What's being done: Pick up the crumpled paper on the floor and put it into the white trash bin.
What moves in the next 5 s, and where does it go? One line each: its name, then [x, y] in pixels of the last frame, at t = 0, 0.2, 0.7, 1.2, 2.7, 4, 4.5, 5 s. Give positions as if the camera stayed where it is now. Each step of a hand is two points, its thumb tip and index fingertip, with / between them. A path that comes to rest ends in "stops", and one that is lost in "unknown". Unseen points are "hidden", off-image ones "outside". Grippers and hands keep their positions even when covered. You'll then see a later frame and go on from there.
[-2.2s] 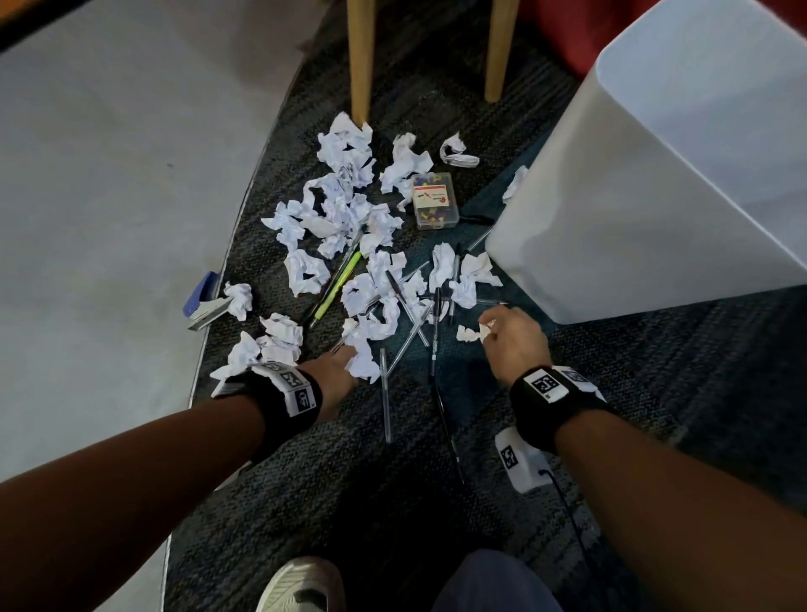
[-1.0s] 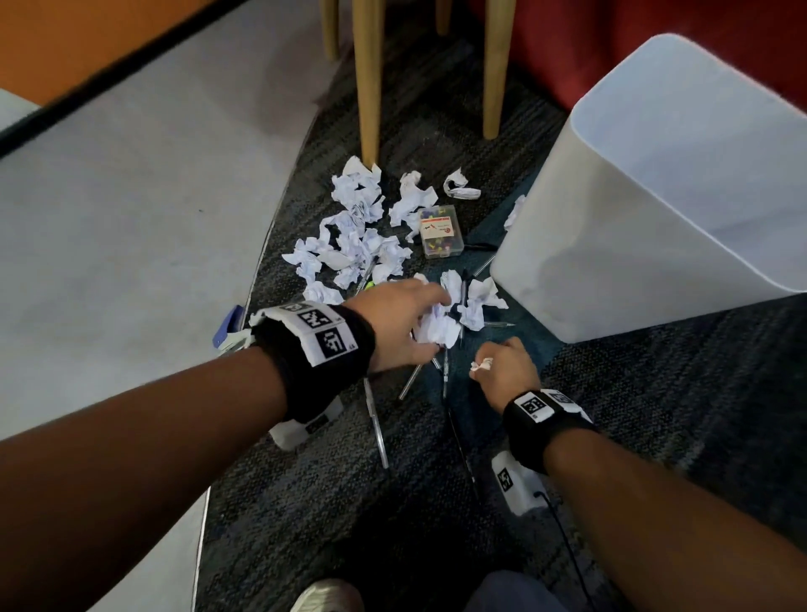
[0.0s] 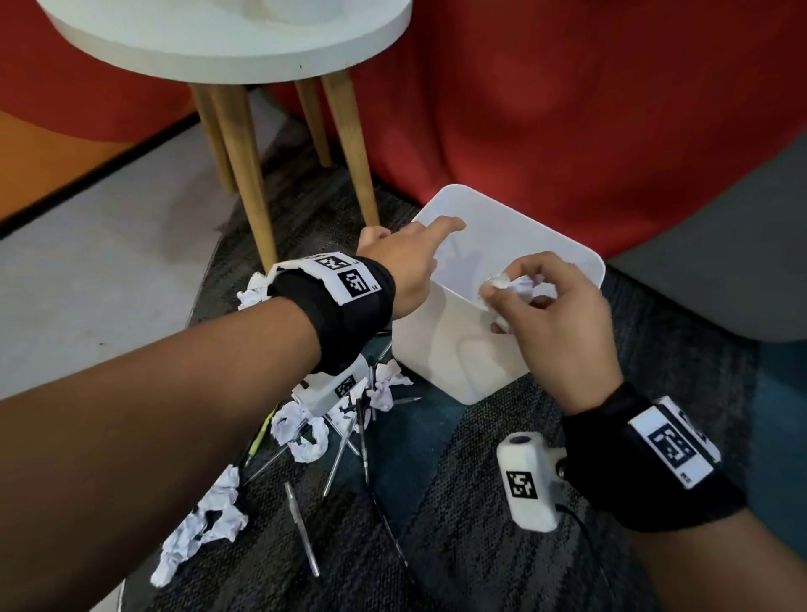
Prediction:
crumpled white paper: [512, 289] [526, 270] [506, 278] hidden hidden hidden hidden hidden
crumpled white paper: [227, 524] [227, 524] [227, 524] [227, 524] [214, 514] hidden hidden hidden
crumpled white paper: [309, 440] [309, 440] [309, 440] [309, 440] [300, 422] hidden hidden hidden
left hand: [421, 255]/[461, 220] [426, 257]/[465, 210] [386, 240]/[419, 209] [230, 397]/[245, 396] [244, 511]/[237, 493] [426, 254]/[441, 220] [273, 380]/[274, 378] [166, 530]/[178, 484]
right hand: [487, 285]/[503, 284] [495, 274]/[510, 248] [479, 288]/[493, 240] [309, 379]/[291, 370] [287, 441]/[275, 417] [496, 284]/[486, 258] [329, 425]/[307, 426] [240, 532]/[218, 526]

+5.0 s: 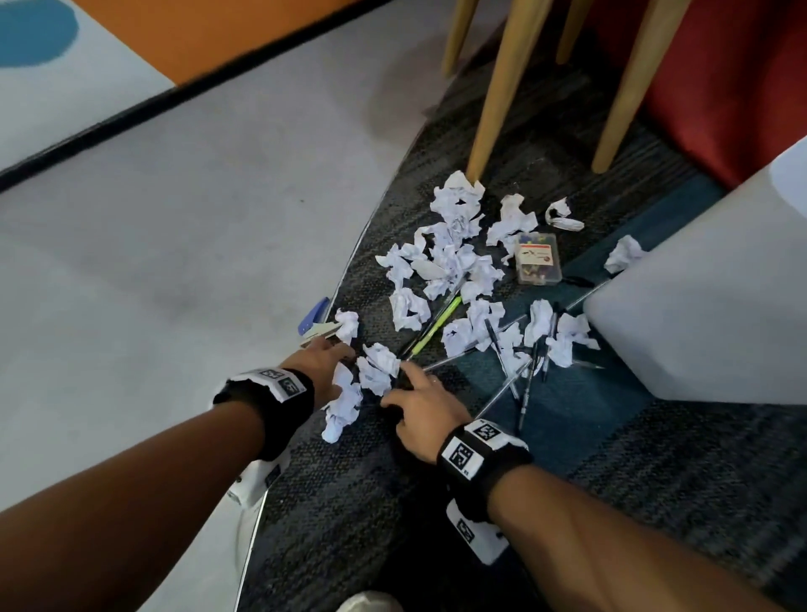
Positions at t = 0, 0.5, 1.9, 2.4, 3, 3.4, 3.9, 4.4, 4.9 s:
crumpled white paper: [342, 404] [339, 413] [639, 226] outside hidden hidden hidden hidden hidden
crumpled white paper: [378, 367] [373, 367] [765, 243] hidden hidden hidden hidden hidden hidden
crumpled white paper: hidden hidden hidden hidden hidden hidden [387, 369] [369, 364] [462, 347]
left hand: [338, 390]/[350, 354] [342, 407]/[339, 384] [629, 268]/[612, 223] outside outside [499, 274]/[515, 278] [387, 387]/[399, 350] [367, 380]/[375, 338] [358, 362]/[358, 328]
right hand: [403, 422]/[381, 406] [381, 418]/[355, 396] [755, 253]/[773, 215] outside outside [780, 295]/[745, 283] [483, 382]/[463, 375] [450, 391]/[432, 359] [434, 383]/[415, 358]

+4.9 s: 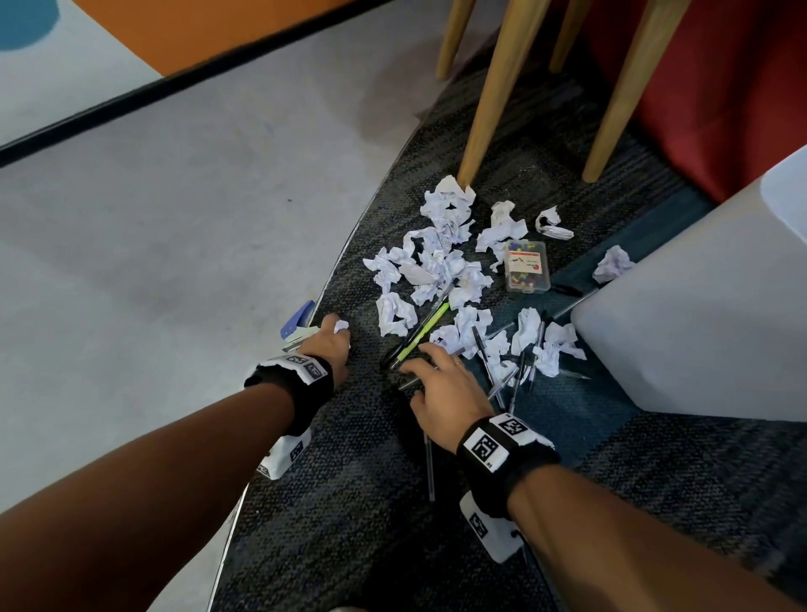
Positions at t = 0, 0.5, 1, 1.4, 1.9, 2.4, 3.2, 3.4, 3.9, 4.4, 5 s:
crumpled white paper: [340, 327] [450, 335] outside outside outside hidden hidden hidden hidden hidden hidden
crumpled white paper: [447, 355] [612, 328] outside hidden hidden hidden hidden hidden hidden hidden hidden
crumpled white paper: [502, 371] hidden hidden hidden hidden hidden hidden [520, 391] [529, 394] [538, 370] [568, 323]
crumpled white paper: [546, 360] [546, 360] [546, 360] [546, 360] [546, 360] [546, 360] [544, 392] [555, 401] [563, 406] [578, 413] [575, 394]
left hand: [342, 367]/[343, 333] [465, 359]/[474, 321] [797, 237]/outside outside outside [658, 281]/[664, 273] [483, 396]/[510, 363] [475, 387]/[525, 372] [528, 399]/[522, 364] [523, 378]/[522, 367] [563, 329]/[557, 319]
right hand: [418, 391]/[400, 365] [456, 353]/[456, 299] outside outside outside [785, 330]/[769, 317] [551, 402]/[542, 385] [552, 406]/[548, 394] [552, 409]/[558, 386] [565, 416]/[574, 404] [567, 394]/[570, 368]

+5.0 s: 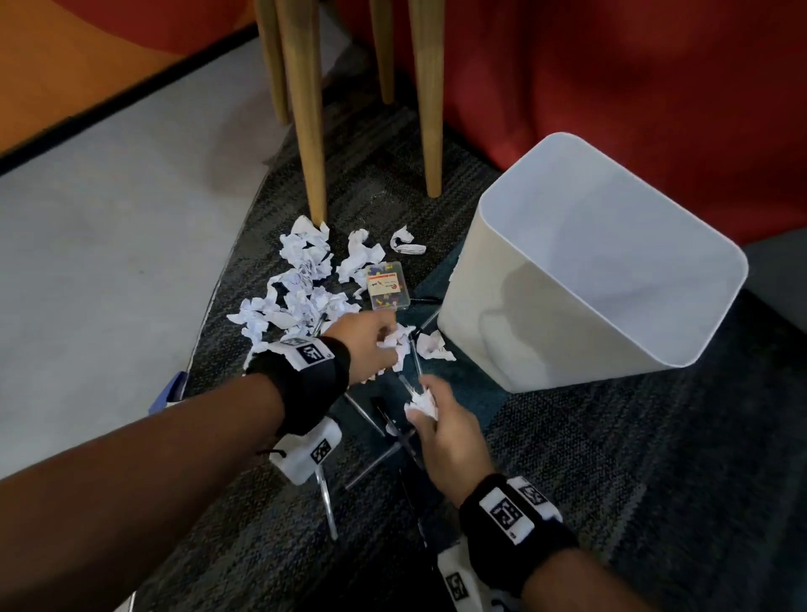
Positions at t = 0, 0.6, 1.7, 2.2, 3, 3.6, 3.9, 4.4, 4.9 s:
crumpled white paper: [397, 343] [541, 194] hidden hidden hidden hidden hidden hidden hidden
crumpled white paper: [422, 404] [612, 257] hidden hidden hidden hidden hidden hidden hidden
crumpled white paper: [345, 356] [345, 356] [345, 356] [345, 356] [338, 371] [342, 386] [334, 390] [338, 350] [443, 228]
crumpled white paper: [370, 367] [370, 367] [370, 367] [370, 367] [371, 382] [378, 396] [384, 398] [404, 372] [488, 271]
left hand: [398, 348]/[390, 341] [532, 199]/[539, 187] [364, 337]/[381, 340] [341, 375]/[361, 347] [334, 372]/[340, 359] [346, 382]/[332, 383] [331, 384]/[346, 356] [327, 338]/[333, 333] [424, 227]/[446, 225]
right hand: [414, 407]/[416, 381] [567, 270]/[593, 227] [392, 428]/[381, 425] [400, 431]/[394, 425] [392, 390]/[387, 386] [384, 405]/[387, 395] [387, 403]/[388, 394] [394, 374]/[398, 370] [476, 274]/[483, 264]

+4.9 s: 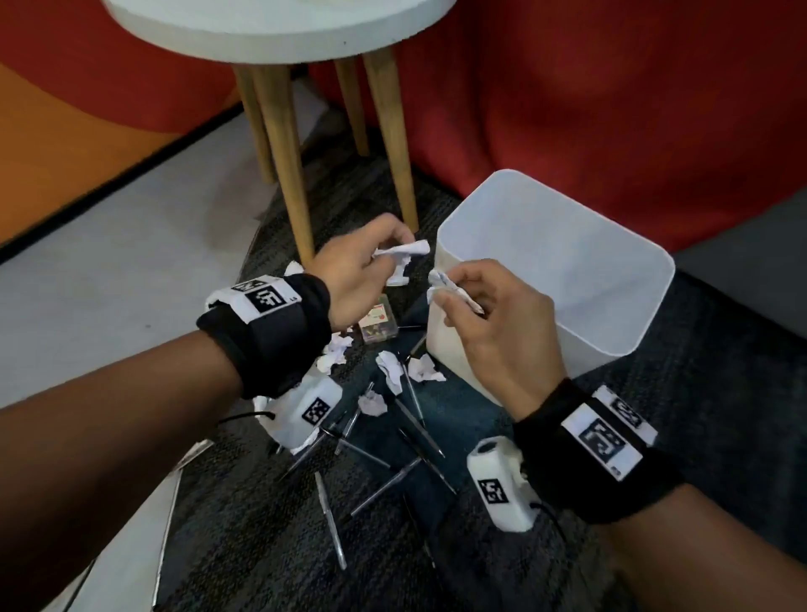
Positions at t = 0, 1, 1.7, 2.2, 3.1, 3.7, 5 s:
crumpled white paper: [451, 289] [564, 266] hidden hidden hidden hidden hidden
crumpled white paper: [300, 433] [300, 433] [300, 433] [300, 433] [301, 424] [418, 228] hidden
small crumpled white paper: [372, 404] [372, 404] [372, 404] [372, 404] [387, 422] [492, 259] hidden
left hand: [391, 257]/[409, 254] [539, 237]/[513, 262] [502, 264]/[494, 249] [315, 386]/[321, 385] [305, 427]/[301, 404] [406, 223]/[442, 199] [480, 245]/[493, 228]
right hand: [437, 291]/[443, 283] [551, 268]/[555, 263] [576, 286]/[542, 265] [379, 394]/[362, 402] [396, 428]/[376, 425] [474, 255]/[459, 234] [524, 255]/[536, 235]

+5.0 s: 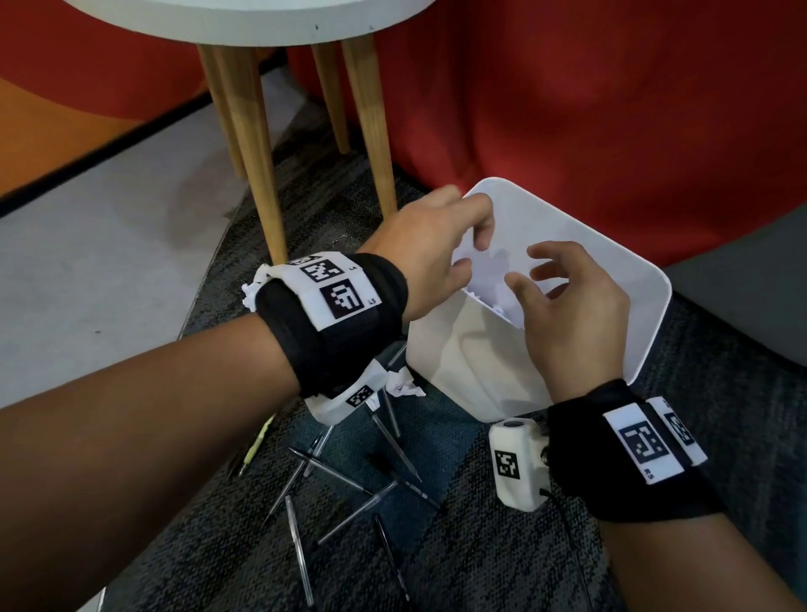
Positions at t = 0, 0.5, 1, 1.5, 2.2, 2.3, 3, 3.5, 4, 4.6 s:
crumpled white paper: [362, 387] [362, 387] [367, 382] [366, 362] [362, 318] [361, 289] [489, 204] hidden hidden hidden
crumpled white paper: [403, 384] [403, 384] [399, 403] [422, 422] [404, 385] [440, 351] hidden hidden hidden hidden
crumpled white paper: [231, 415] [231, 415] [231, 415] [231, 415] [231, 415] [231, 415] [231, 415] [231, 415] [231, 415] [247, 426]
crumpled white paper: [302, 361] [302, 361] [302, 361] [302, 361] [302, 361] [302, 361] [302, 361] [302, 361] [302, 361] [301, 380]
left hand: [464, 261]/[478, 244] [366, 376]/[371, 366] [371, 423]/[377, 385] [352, 418]/[364, 404] [372, 330]/[370, 299] [371, 299]/[372, 267] [495, 224]/[511, 176] [340, 243]/[347, 226] [206, 383]/[208, 379] [240, 440]/[253, 409]
right hand: [511, 274]/[525, 251] [387, 397]/[378, 388] [413, 418]/[404, 389] [422, 421]/[433, 416] [411, 408]/[398, 396] [437, 368]/[426, 341] [519, 273]/[534, 228] [516, 281]/[513, 250] [290, 377]/[275, 374] [301, 396]/[301, 368]

